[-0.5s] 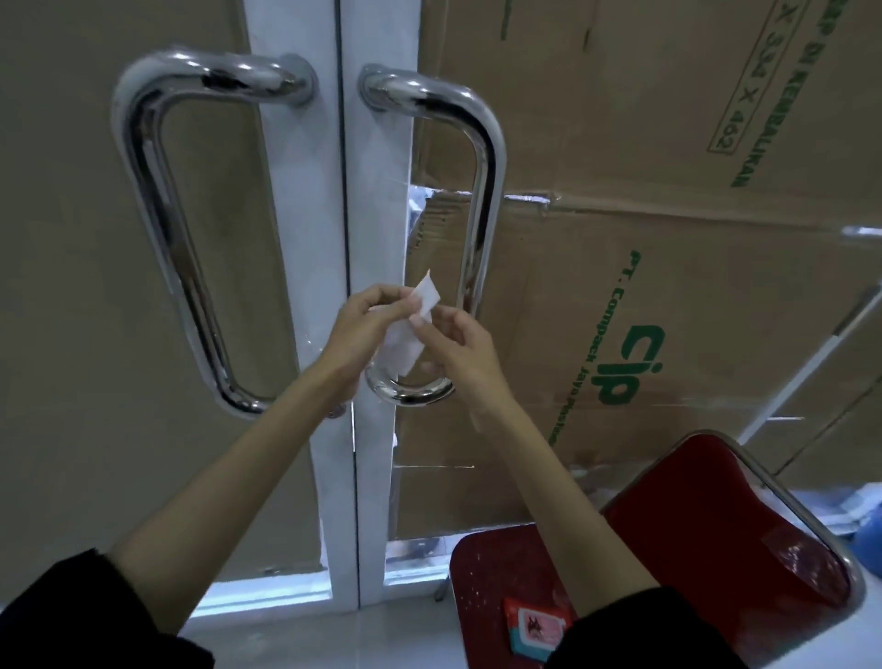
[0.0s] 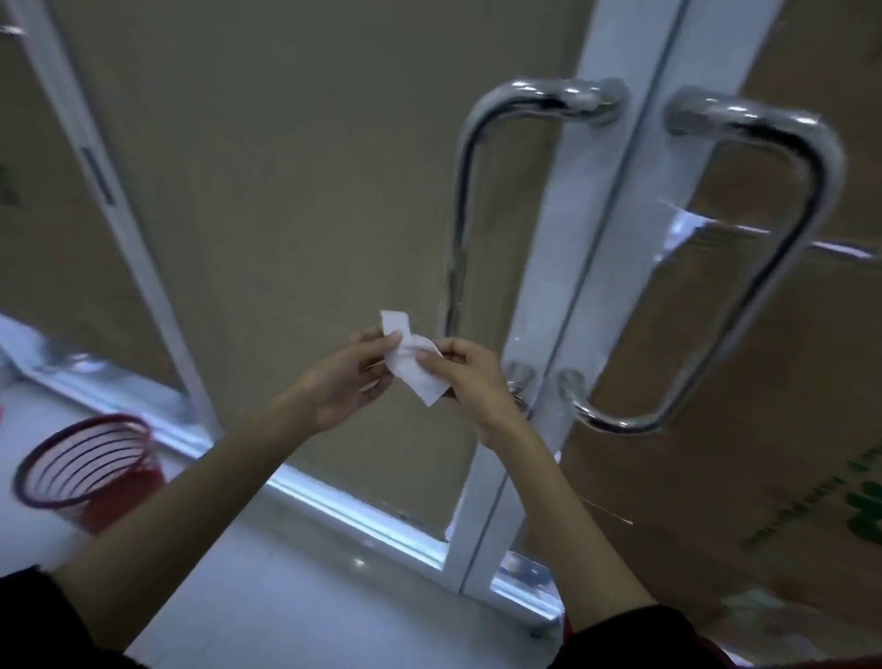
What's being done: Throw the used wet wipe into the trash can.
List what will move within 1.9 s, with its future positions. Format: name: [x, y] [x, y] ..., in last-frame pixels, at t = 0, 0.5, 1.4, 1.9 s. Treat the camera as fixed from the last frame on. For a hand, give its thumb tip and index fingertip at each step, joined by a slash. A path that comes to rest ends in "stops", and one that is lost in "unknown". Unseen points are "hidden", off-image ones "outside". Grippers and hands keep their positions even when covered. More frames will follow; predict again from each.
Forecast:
white wet wipe: [413, 359] [64, 332] outside [44, 417]
left hand: [402, 336]/[405, 333] [23, 329]/[34, 331] outside [25, 427]/[25, 427]
right hand: [418, 357]/[416, 354] [84, 304]/[82, 316] outside [55, 415]/[54, 411]

